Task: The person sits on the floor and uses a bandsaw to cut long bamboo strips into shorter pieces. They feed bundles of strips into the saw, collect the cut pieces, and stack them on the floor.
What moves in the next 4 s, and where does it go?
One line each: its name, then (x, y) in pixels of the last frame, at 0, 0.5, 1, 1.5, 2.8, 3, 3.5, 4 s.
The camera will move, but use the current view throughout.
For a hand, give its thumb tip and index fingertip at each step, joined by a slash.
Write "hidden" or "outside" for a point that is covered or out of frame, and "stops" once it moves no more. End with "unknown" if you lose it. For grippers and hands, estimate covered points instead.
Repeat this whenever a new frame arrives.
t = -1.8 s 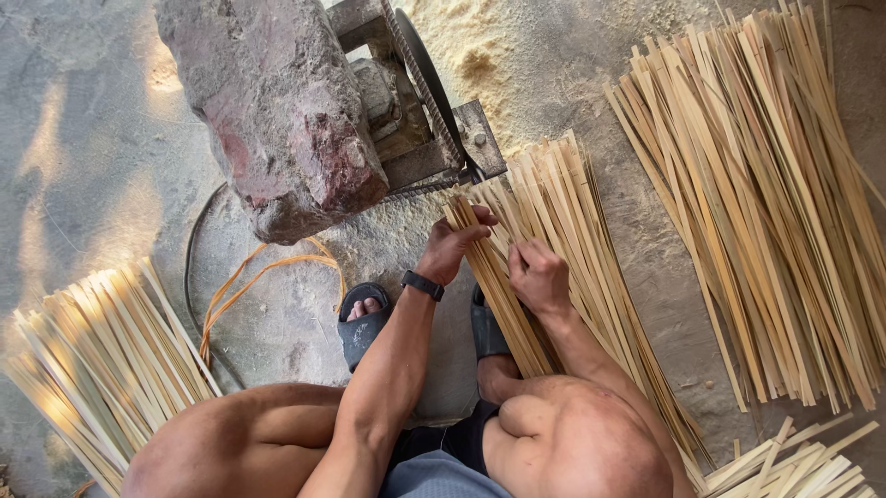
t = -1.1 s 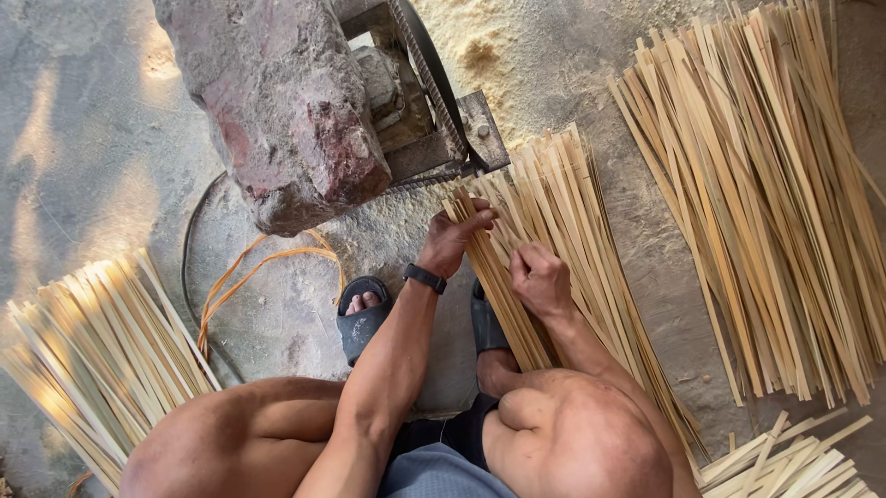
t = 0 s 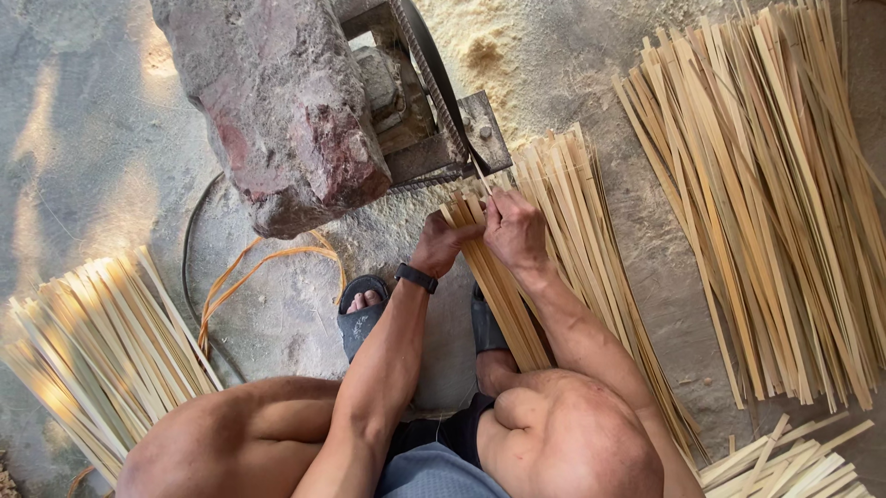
left hand: (483, 229)/(481, 219) (483, 218)/(479, 212) (482, 215)/(479, 207) (474, 227)/(473, 214) (478, 215)/(480, 202) (478, 208)/(477, 202) (486, 227)/(486, 204) (485, 219)/(481, 209)
right hand: (491, 199)/(492, 190) (510, 233)/(511, 222) (518, 233)/(522, 221) (488, 196)/(489, 192) (502, 216)/(502, 202) (492, 203)/(490, 189) (508, 217)/(507, 211) (508, 253)/(517, 238)

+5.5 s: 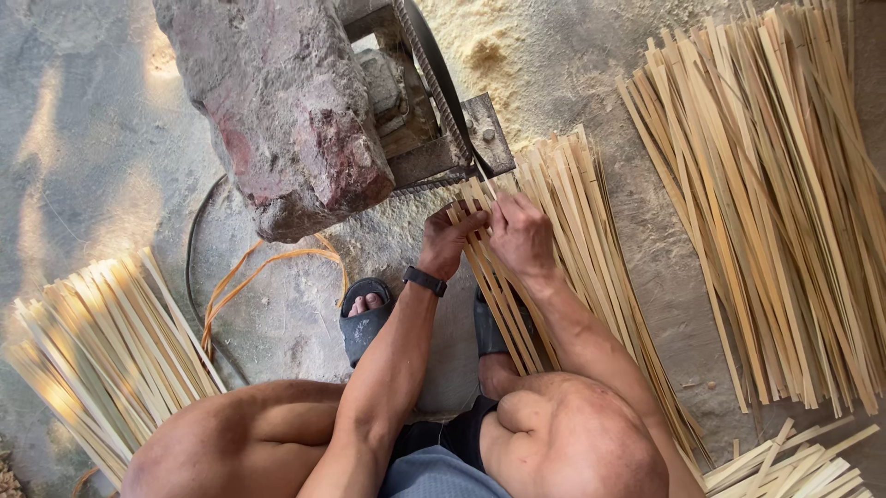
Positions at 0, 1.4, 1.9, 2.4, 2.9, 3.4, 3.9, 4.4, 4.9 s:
left hand: (482, 218)/(480, 215) (485, 229)/(481, 221) (484, 211)/(482, 208) (483, 215)/(480, 207) (484, 223)/(482, 214) (489, 212)/(491, 208) (489, 265)/(488, 249) (497, 218)/(508, 219) (494, 210)/(491, 206)
right hand: (496, 206)/(498, 198) (490, 196)/(491, 183) (511, 236)/(510, 229) (519, 243)/(528, 229) (490, 202)/(491, 193) (516, 248)/(521, 228) (501, 216)/(500, 195) (519, 263)/(524, 238) (527, 254)/(524, 232)

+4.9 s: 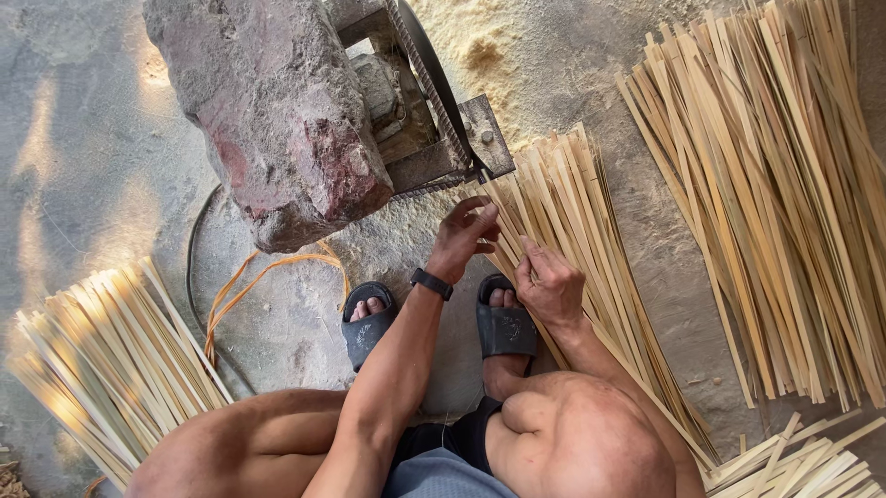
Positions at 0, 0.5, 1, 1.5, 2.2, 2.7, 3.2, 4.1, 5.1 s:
bundle of bamboo strips: hidden hidden hidden hidden (739, 214) (736, 214) (706, 221) (674, 221) (734, 178)
left hand: (492, 211)/(489, 207) (486, 237)/(481, 236) (499, 250)/(493, 246) (488, 241)/(482, 239) (482, 252)/(476, 248) (553, 260)/(545, 250) (590, 288)/(583, 280) (708, 242)/(694, 202) (777, 148)/(779, 104)
right hand: (527, 254)/(523, 232) (495, 207)/(494, 185) (624, 240)/(651, 215) (719, 254)/(780, 210) (731, 249)/(782, 220) (742, 263)/(754, 245) (693, 253)/(734, 222) (703, 278)/(720, 272) (710, 294)/(716, 304)

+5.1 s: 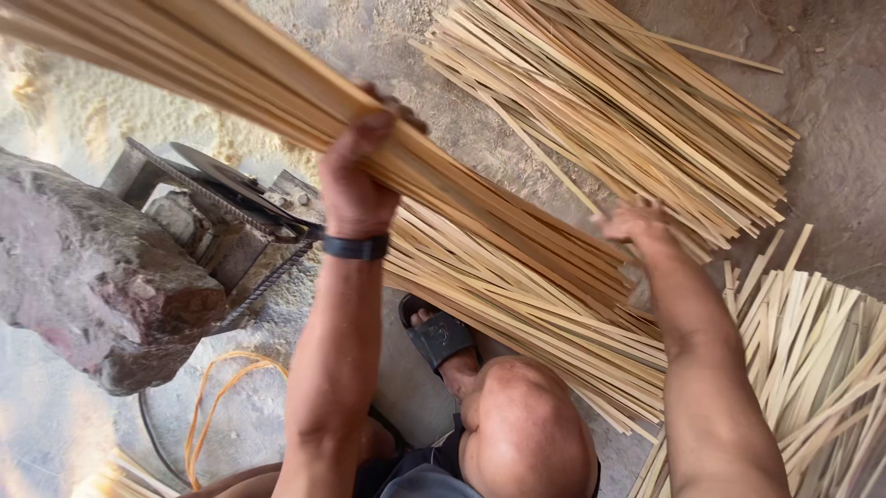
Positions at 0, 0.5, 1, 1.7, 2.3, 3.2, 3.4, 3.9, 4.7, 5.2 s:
bundle of bamboo strips: (388, 149) (524, 87) (623, 105) (447, 210) (420, 290) (388, 309) (388, 309) (392, 309) (388, 308) (397, 313)
left hand: (383, 118)/(378, 86) outside/(481, 4) (721, 53)/outside (350, 169)/(351, 56) (381, 252)/(391, 237) (344, 259)/(348, 252) (343, 259)/(347, 255) (343, 260)/(349, 254) (348, 265)/(349, 256) (355, 266)/(356, 255)
right hand: (588, 211)/(607, 214) (526, 211)/(598, 64) (569, 136)/(592, 96) (562, 314)/(553, 267) (427, 269)/(431, 252) (349, 243)/(349, 234) (362, 249)/(365, 244) (388, 279)/(387, 272) (354, 244)/(346, 231) (381, 288)/(381, 275)

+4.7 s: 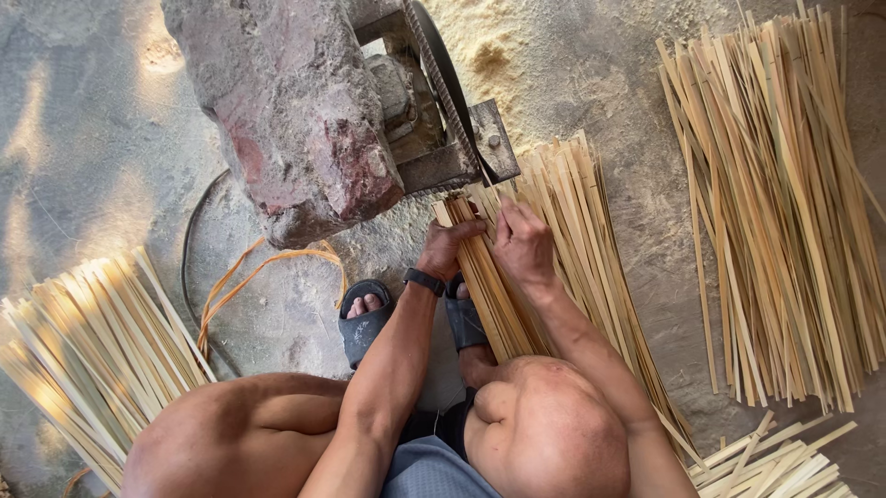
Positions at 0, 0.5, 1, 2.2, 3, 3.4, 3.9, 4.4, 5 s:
left hand: (482, 226)/(482, 216) (487, 231)/(488, 218) (467, 247)/(481, 223) (487, 229)/(489, 225) stops
right hand: (501, 211)/(500, 193) (511, 271)/(514, 257) (537, 253)/(533, 245) (521, 259)/(519, 246) (506, 224)/(508, 207) (517, 227)/(516, 217) (508, 220)/(510, 207) (518, 264)/(527, 253) (504, 219)/(505, 216)

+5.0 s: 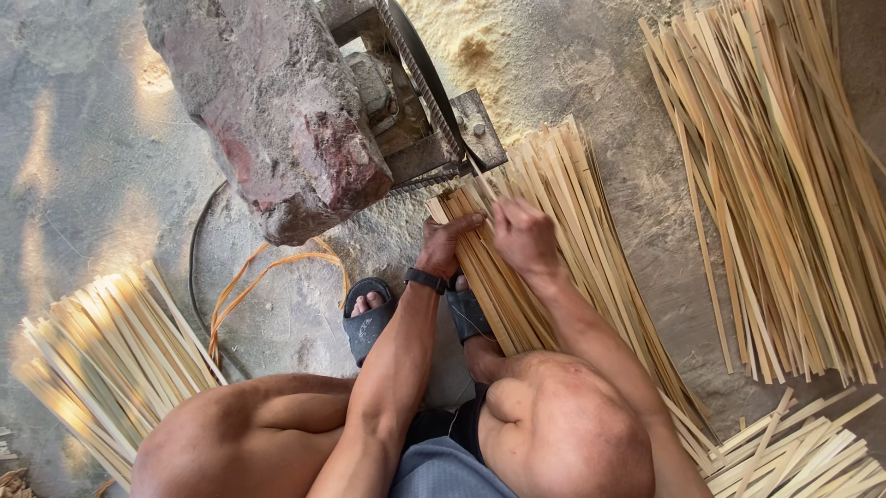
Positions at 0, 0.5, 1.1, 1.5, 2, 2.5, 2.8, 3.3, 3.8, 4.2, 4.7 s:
left hand: (479, 219)/(479, 213) (482, 220)/(485, 213) (478, 222)/(476, 215) (476, 222)/(476, 211) (483, 221)/(479, 206) (473, 220)/(459, 207) (482, 220)/(480, 211) (473, 223)/(434, 218) (486, 219)/(482, 213) (477, 219)/(461, 215) (479, 221)/(474, 203)
right hand: (495, 208)/(497, 205) (511, 255)/(512, 236) (513, 226)/(514, 208) (492, 195)/(492, 185) (512, 251)/(512, 235) (484, 188)/(486, 178) (514, 241)/(521, 228) (497, 202)/(498, 189) (507, 246)/(509, 240) (484, 189)/(487, 184) (503, 220)/(504, 211)

